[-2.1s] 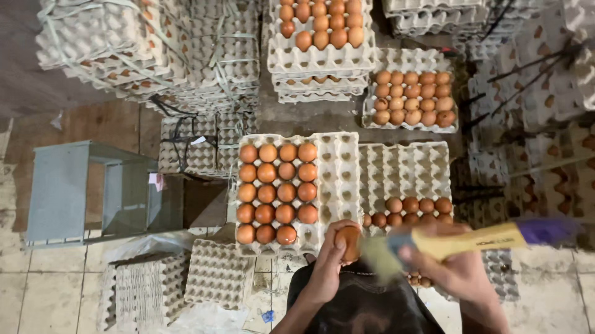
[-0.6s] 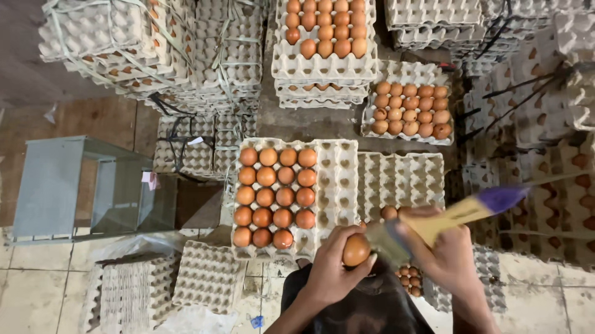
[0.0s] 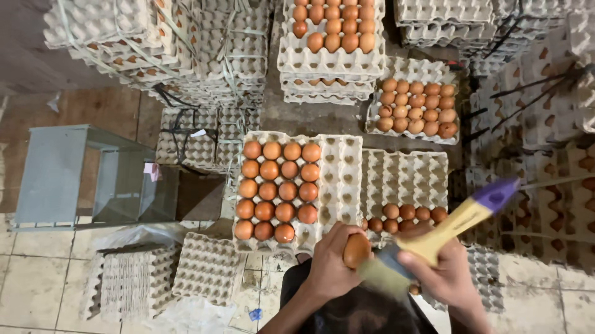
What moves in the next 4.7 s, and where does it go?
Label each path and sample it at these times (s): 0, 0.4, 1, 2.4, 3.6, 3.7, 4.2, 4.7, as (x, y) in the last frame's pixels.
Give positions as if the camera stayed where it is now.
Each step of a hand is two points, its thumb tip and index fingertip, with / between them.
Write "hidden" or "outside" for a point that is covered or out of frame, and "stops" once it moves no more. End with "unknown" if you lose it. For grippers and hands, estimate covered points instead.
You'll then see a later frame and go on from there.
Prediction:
paintbrush with yellow and purple handle: (441, 235) (434, 227) (429, 226) (428, 244) (442, 251) (434, 251) (437, 245) (429, 229)
brown egg: (356, 250) (354, 247) (356, 243) (352, 248) (343, 241) (340, 239) (343, 246) (350, 250)
left hand: (374, 251)/(364, 238) (367, 258)/(364, 227) (369, 257)/(357, 208) (369, 252)/(362, 237) (342, 228)/(344, 228) (338, 227)/(341, 227) (366, 246)/(351, 236) (358, 251)/(349, 234)
right hand: (399, 255)/(399, 246) (392, 241)/(391, 236) (388, 241)/(386, 223) (385, 266)/(385, 254) (393, 261)/(395, 238) (387, 265)/(385, 245) (388, 264)/(382, 245) (386, 228)/(384, 206)

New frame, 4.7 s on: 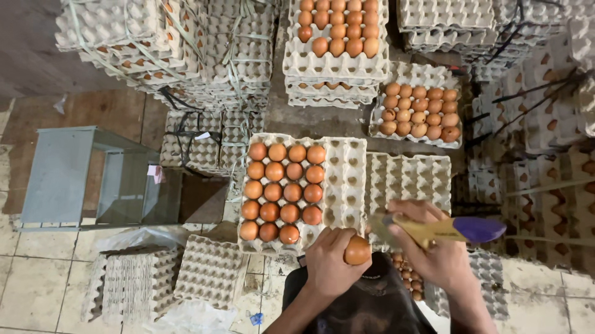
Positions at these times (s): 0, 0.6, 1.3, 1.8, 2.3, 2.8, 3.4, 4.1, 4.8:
paintbrush with yellow and purple handle: (437, 230) (394, 238) (405, 204) (380, 205) (381, 207) (466, 219) (475, 251) (474, 256) (451, 258)
brown egg: (357, 250) (366, 243) (394, 211) (379, 213) stops
brown egg: (311, 215) (311, 215) (311, 215) (313, 214) (321, 224) (333, 231) (365, 252) stops
left hand: (365, 251)/(355, 235) (360, 255)/(360, 230) (330, 226)/(316, 209) (322, 222)/(310, 207) (314, 227)/(319, 212) (339, 238)/(346, 222) (385, 267)/(375, 242) (383, 278)/(377, 239) (380, 261)/(375, 234)
right hand: (393, 228)/(392, 207) (363, 259)/(378, 238) (392, 222)/(400, 210) (383, 212)/(387, 207) (374, 213)/(386, 206) (454, 213)/(436, 207) (422, 254)/(422, 231) (423, 246)/(422, 227) (412, 248)/(416, 231)

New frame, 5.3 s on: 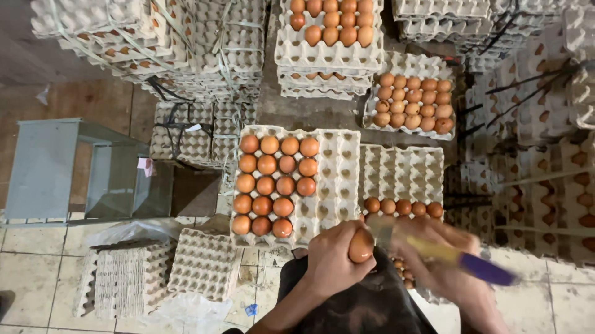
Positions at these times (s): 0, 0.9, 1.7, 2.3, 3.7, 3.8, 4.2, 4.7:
paintbrush with yellow and purple handle: (437, 250) (430, 237) (422, 237) (419, 233) (423, 245) (408, 238) (417, 239) (422, 228)
brown egg: (361, 244) (353, 234) (350, 235) (349, 241) (349, 237) (348, 237) (350, 233) (345, 231)
left hand: (370, 257)/(364, 226) (364, 239)/(363, 220) (362, 243)/(360, 218) (371, 250)/(357, 226) (348, 241)/(346, 224) (354, 232)/(346, 226) (349, 231)/(347, 223) (352, 241)/(353, 218)
right hand: (401, 243)/(411, 219) (390, 253)/(385, 228) (387, 243)/(384, 230) (386, 241)/(383, 229) (386, 253)/(377, 239) (382, 234)/(388, 226) (384, 255)/(379, 257) (381, 237)/(378, 225)

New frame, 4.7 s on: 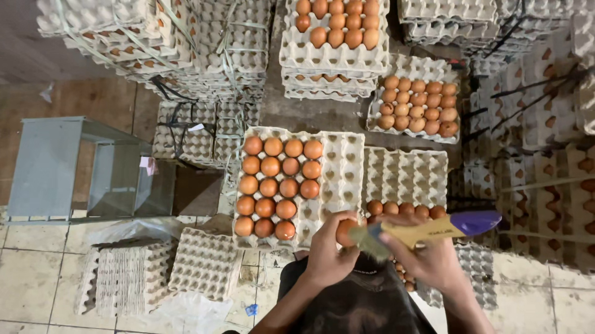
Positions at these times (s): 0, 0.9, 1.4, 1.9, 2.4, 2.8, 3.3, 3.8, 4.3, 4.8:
paintbrush with yellow and purple handle: (426, 231) (459, 242) (425, 254) (441, 238) (397, 254) (402, 214) (362, 201) (385, 203) (423, 225) (445, 241)
brown egg: (348, 233) (348, 242) (351, 235) (367, 253) (393, 254) (401, 212) (371, 203) (365, 205) stops
brown egg: (310, 188) (310, 188) (310, 188) (310, 188) (310, 188) (310, 188) (310, 188) (309, 186) (315, 205) (327, 234)
left hand: (355, 243)/(356, 220) (371, 251)/(357, 239) (338, 221)/(368, 231) (367, 240)/(375, 247) (370, 235)/(381, 248) (368, 237)/(366, 243) (319, 227)/(320, 226) (320, 193)/(303, 176) (306, 202)/(315, 196) (343, 249)/(338, 221)
right hand: (385, 239)/(381, 228) (406, 242)/(407, 220) (384, 265)/(381, 259) (422, 235)/(409, 225) (376, 272)/(372, 246) (385, 228)/(389, 220) (356, 207)/(363, 196) (373, 200)/(378, 211) (417, 224)/(417, 212) (403, 244)/(403, 221)

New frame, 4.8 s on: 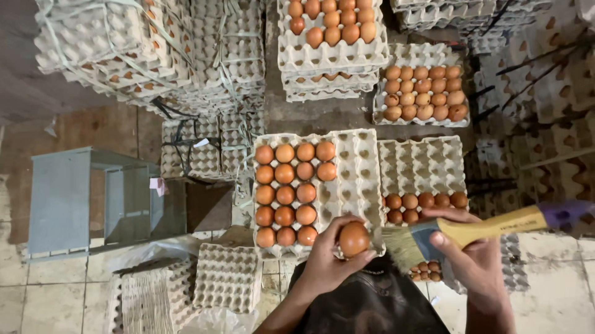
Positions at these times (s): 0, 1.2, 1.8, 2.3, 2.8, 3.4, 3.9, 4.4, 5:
paintbrush with yellow and purple handle: (479, 232) (517, 238) (494, 255) (494, 257) (501, 264) (522, 227) (488, 225) (478, 227) (480, 241)
brown egg: (353, 238) (387, 243) (389, 245) (388, 245) (388, 248) (385, 245) (386, 254) (385, 250) (384, 249)
left hand: (373, 253)/(363, 224) (411, 253)/(398, 225) (409, 250)/(388, 225) (412, 255)/(385, 226) (408, 248)/(389, 230) (410, 254)/(396, 227) (404, 265)/(390, 236) (409, 260)/(392, 230) (407, 256)/(393, 231)
right hand: (435, 240)/(430, 216) (458, 235)/(461, 215) (429, 268)/(421, 246) (430, 277)/(422, 252) (441, 289)/(427, 265) (476, 233)/(477, 207) (435, 244)/(435, 224) (429, 238)/(426, 216) (436, 267)/(425, 254)

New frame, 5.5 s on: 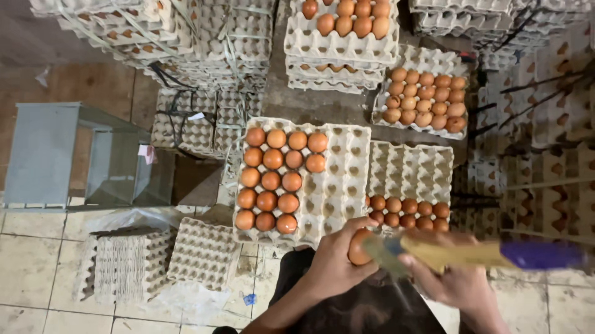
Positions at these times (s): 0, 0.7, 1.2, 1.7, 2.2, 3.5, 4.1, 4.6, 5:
paintbrush with yellow and purple handle: (465, 254) (469, 262) (491, 246) (448, 260) (497, 239) (438, 206) (452, 179) (466, 183) (468, 197)
brown egg: (361, 247) (353, 236) (353, 238) (365, 249) (363, 248) (412, 211) (444, 192) (445, 192) hidden
brown egg: (315, 162) (315, 162) (315, 162) (315, 162) (315, 162) (315, 162) (317, 161) (320, 157) (335, 208)
left hand: (382, 260)/(374, 223) (354, 229)/(357, 221) (372, 249)/(368, 236) (386, 251)/(373, 236) (375, 248)/(366, 229) (370, 219)/(375, 194) (332, 167)/(314, 151) (322, 159)/(311, 149) (317, 197)/(345, 196)
right hand: (407, 258)/(405, 243) (411, 270)/(405, 253) (440, 254)/(440, 242) (397, 278)/(390, 255) (451, 221)/(459, 212) (416, 218)/(422, 220) (445, 189)/(453, 196) (458, 193)/(458, 200) (467, 189)/(433, 189)

